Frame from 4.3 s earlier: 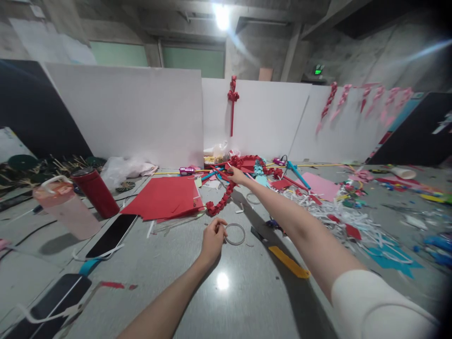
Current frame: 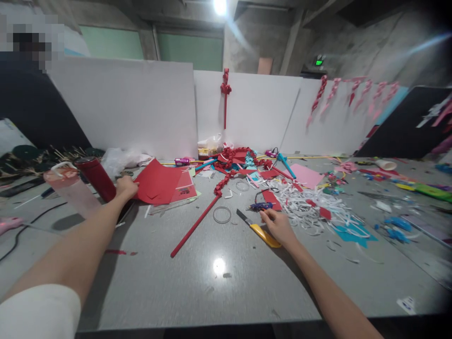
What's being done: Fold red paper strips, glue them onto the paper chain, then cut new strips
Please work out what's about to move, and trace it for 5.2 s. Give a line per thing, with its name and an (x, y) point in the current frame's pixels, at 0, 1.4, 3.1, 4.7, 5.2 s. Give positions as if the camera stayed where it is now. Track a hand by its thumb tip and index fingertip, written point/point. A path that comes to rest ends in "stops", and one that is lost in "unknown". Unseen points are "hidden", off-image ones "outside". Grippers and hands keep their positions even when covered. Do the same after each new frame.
red paper sheet: hidden (187, 196) (212, 282) (217, 272) (237, 223)
red paper sheet: hidden hidden hidden (175, 312) (165, 234)
right hand: (261, 213)/(263, 222) (256, 218)/(257, 222) (246, 229)/(243, 231) (250, 224)/(247, 228) (268, 211)/(264, 207)

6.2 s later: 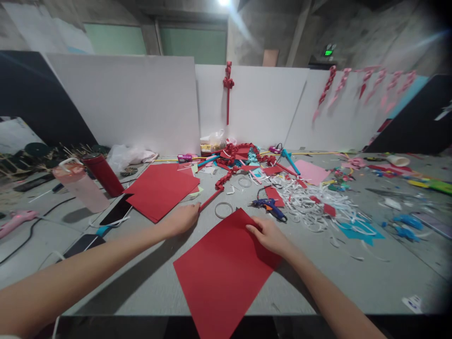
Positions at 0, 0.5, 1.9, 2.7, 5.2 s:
red paper stick with chain end: (210, 199) (195, 185) (187, 190) stops
red paper sheet: (225, 268) (223, 267) (196, 200) (213, 224) (217, 223)
left hand: (198, 213)/(198, 212) (184, 192)/(184, 190) (184, 196)/(186, 194) (197, 207)/(200, 203) (195, 219)/(202, 218)

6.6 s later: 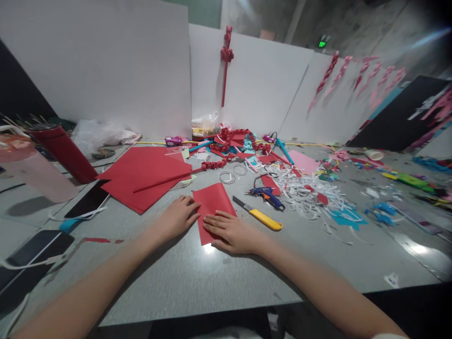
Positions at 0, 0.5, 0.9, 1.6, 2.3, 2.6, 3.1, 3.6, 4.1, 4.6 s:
red paper sheet: (215, 213) (215, 212) (215, 212) (216, 212) (214, 212) (216, 214) (215, 216) (206, 222) stops
left hand: (198, 214)/(201, 208) (198, 212)/(200, 207) (177, 202)/(178, 206) (204, 217)/(204, 201) (205, 219)/(205, 201) (205, 219)/(206, 201) (204, 220)/(204, 201) (199, 210)/(200, 208) (211, 208)/(218, 197) (210, 208)/(218, 197)
right hand: (212, 244)/(201, 226) (214, 243)/(202, 227) (214, 242)/(202, 227) (214, 242)/(203, 227) (218, 222)/(214, 207) (214, 210)/(216, 199) (214, 198)/(216, 192) (214, 211)/(216, 197) (215, 211)/(217, 197) (217, 260)/(219, 236)

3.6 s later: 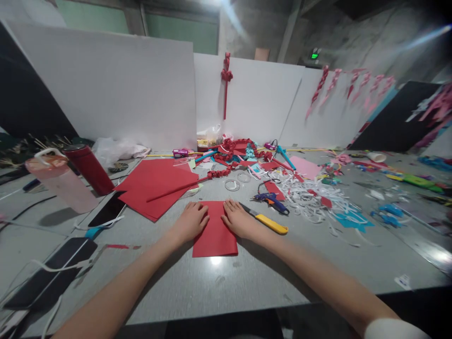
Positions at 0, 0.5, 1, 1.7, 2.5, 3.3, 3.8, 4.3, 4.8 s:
red paper sheet: (215, 228) (216, 228) (214, 228) (217, 228) (226, 205) (226, 209) (232, 208) (235, 218) (226, 199)
left hand: (208, 216)/(209, 214) (219, 214)/(224, 204) (218, 214)/(225, 204) (216, 213)/(223, 203) (210, 198)/(209, 198) (211, 199)/(210, 199) (210, 200)/(209, 187) (217, 211)/(220, 211) (210, 198)/(211, 200)
right hand: (222, 217)/(223, 204) (223, 217)/(224, 204) (228, 262)/(228, 240) (229, 218)/(234, 228) (240, 201)/(240, 207) (241, 201)/(242, 211) (246, 198)/(243, 199) (245, 200)/(249, 191) (255, 192)/(245, 203)

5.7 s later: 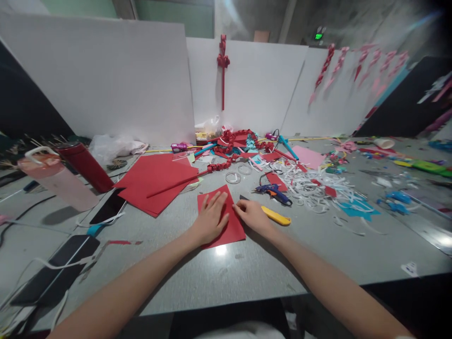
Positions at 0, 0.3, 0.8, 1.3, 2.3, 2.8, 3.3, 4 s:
yellow utility knife: (268, 212) (261, 210) (263, 247) (265, 258) (257, 258) (258, 255) (255, 266) (255, 256)
left hand: (228, 214)/(230, 194) (225, 216)/(228, 200) (229, 222)/(236, 216) (228, 223)/(236, 216) (235, 236)/(240, 235) (235, 236)/(239, 236) (240, 232)/(243, 230) unknown
right hand: (233, 205)/(235, 212) (255, 210)/(260, 205) (268, 254)/(271, 254) (270, 265)/(270, 266) (260, 266)/(253, 251) (263, 261)/(254, 247) (260, 273)/(250, 257) (258, 262)/(250, 250)

